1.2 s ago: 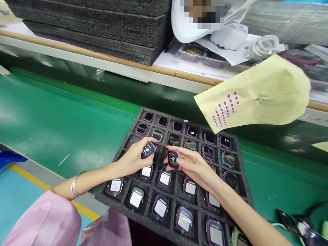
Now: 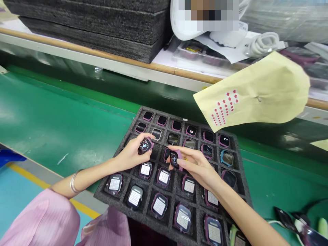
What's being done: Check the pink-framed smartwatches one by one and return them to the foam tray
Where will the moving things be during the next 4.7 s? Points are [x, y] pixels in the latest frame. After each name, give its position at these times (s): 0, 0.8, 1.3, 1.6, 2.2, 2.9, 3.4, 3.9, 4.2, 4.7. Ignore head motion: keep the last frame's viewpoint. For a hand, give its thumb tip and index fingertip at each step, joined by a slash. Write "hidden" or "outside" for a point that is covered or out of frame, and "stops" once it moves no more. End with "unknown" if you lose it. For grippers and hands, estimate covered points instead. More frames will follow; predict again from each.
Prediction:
pink-framed smartwatch: [145, 146] [143, 146] [151, 148] [150, 149] [151, 151] [152, 152] [148, 151] [138, 142] [135, 144] [137, 145]
pink-framed smartwatch: [175, 159] [180, 161] [171, 159] [175, 160] [173, 157] [175, 159] [174, 154] [145, 149] [150, 152] [150, 152]
pink-framed smartwatch: hidden hidden hidden hidden hidden hidden hidden hidden [188, 164] [195, 166]
left hand: [149, 151]/[154, 139] [147, 150]/[153, 138] [153, 156]/[157, 139] [150, 158]/[158, 137] [152, 158]/[157, 144] [155, 154]/[157, 146] [153, 152]/[156, 145] [141, 150]/[143, 136] [139, 151]/[142, 138] [179, 162]/[174, 156]
right hand: [176, 160]/[168, 147] [183, 163]/[172, 149] [173, 170]/[165, 146] [170, 170]/[170, 148] [172, 164]/[169, 146] [183, 152]/[170, 147] [172, 162]/[170, 141] [145, 157]/[144, 141] [181, 158]/[179, 155] [189, 163]/[187, 161]

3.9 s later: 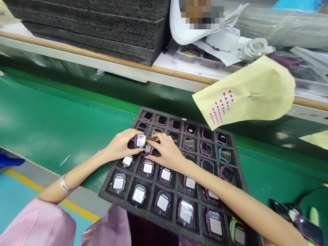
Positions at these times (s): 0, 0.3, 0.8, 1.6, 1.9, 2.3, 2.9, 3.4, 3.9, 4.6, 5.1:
pink-framed smartwatch: [171, 154] [171, 154] [175, 151] [182, 146] [182, 151] [184, 155] [185, 156] [184, 156] [183, 154] [184, 154] [187, 157]
pink-framed smartwatch: hidden [189, 161] [196, 162] [207, 158] [209, 164] [205, 162] [205, 166] [203, 166] [202, 166] stops
left hand: [143, 149]/[145, 135] [141, 150]/[143, 137] [180, 159]/[175, 154] [190, 140]/[186, 141] [188, 156]/[188, 147] [187, 160]/[190, 147] [188, 162]/[191, 150] [189, 162]/[191, 151] [188, 160]/[191, 149] [190, 162]/[191, 146] [184, 160]/[189, 149]
right hand: [147, 156]/[146, 140] [182, 155]/[180, 153] [190, 160]/[188, 158] [208, 158]/[200, 144] [213, 162]/[200, 148] [209, 161]/[199, 148] [208, 164]/[197, 152] [207, 164]/[197, 152] [206, 163]/[198, 152] [211, 164]/[200, 149] [207, 166]/[198, 149]

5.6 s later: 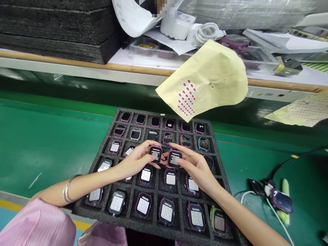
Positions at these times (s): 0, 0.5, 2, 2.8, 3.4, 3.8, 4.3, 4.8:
pink-framed smartwatch: [155, 154] [156, 154] [151, 152] [152, 156] [155, 157] [159, 156] [156, 153] [152, 148]
pink-framed smartwatch: [175, 159] [175, 159] [169, 156] [170, 157] [236, 176] stops
pink-framed smartwatch: hidden hidden [188, 161] [188, 161] [188, 161] [187, 159] [188, 159] [176, 153]
left hand: [158, 157]/[162, 146] [160, 154]/[162, 146] [158, 160]/[158, 141] [157, 164]/[159, 145] [163, 165]/[163, 146] [165, 166]/[169, 146] [163, 160]/[164, 143] [160, 152]/[159, 139]
right hand: [175, 158]/[170, 143] [182, 151]/[172, 143] [183, 156]/[185, 157] [171, 162]/[172, 151] [227, 169]/[222, 161] [188, 159]/[186, 155] [182, 158]/[183, 158] [174, 157]/[173, 134]

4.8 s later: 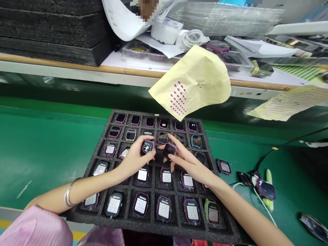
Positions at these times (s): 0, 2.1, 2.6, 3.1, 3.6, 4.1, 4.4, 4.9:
pink-framed smartwatch: [148, 147] hidden hidden [138, 149] [150, 151] [155, 156] stops
pink-framed smartwatch: [170, 150] hidden hidden [169, 150] [172, 154] [173, 157] stops

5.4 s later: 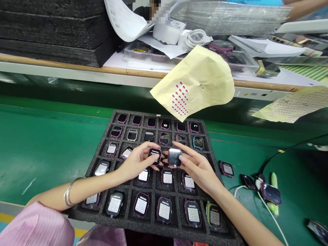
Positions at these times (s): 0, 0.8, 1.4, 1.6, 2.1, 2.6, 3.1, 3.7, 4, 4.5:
pink-framed smartwatch: [155, 156] [147, 155] [142, 155] [142, 155] [142, 155] hidden hidden hidden hidden hidden
pink-framed smartwatch: [175, 156] [177, 157] [178, 156] [176, 153] [170, 151] [168, 152] stops
pink-framed smartwatch: [116, 132] [116, 132] [116, 127] [125, 127] [140, 141] [143, 145] [144, 147] [144, 146] [144, 145] [141, 142]
left hand: [160, 154]/[160, 148] [152, 161]/[154, 144] [125, 128]/[120, 130] [132, 124]/[132, 124] [145, 147]/[147, 138] [149, 150]/[152, 137] [149, 153]/[153, 138] [148, 152]/[152, 137] [149, 151]/[152, 138] [149, 150]/[149, 135]
right hand: [180, 156]/[173, 141] [181, 156]/[174, 144] [184, 152]/[174, 142] [181, 149]/[171, 138] [174, 148]/[166, 138] [172, 151]/[165, 140] [172, 155]/[164, 143] [171, 156]/[163, 144] [170, 155]/[163, 144] [173, 154]/[164, 142]

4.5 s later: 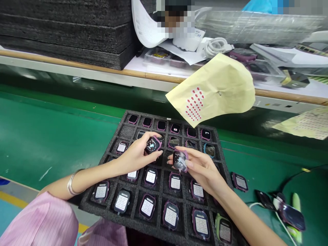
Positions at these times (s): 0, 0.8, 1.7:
pink-framed smartwatch: [153, 144] [156, 147] [152, 152]
left hand: [160, 153]/[161, 138] [157, 153]/[162, 140] [159, 158]/[163, 145]
right hand: [186, 160]/[176, 147] [182, 159]/[177, 143] [181, 166]/[175, 151]

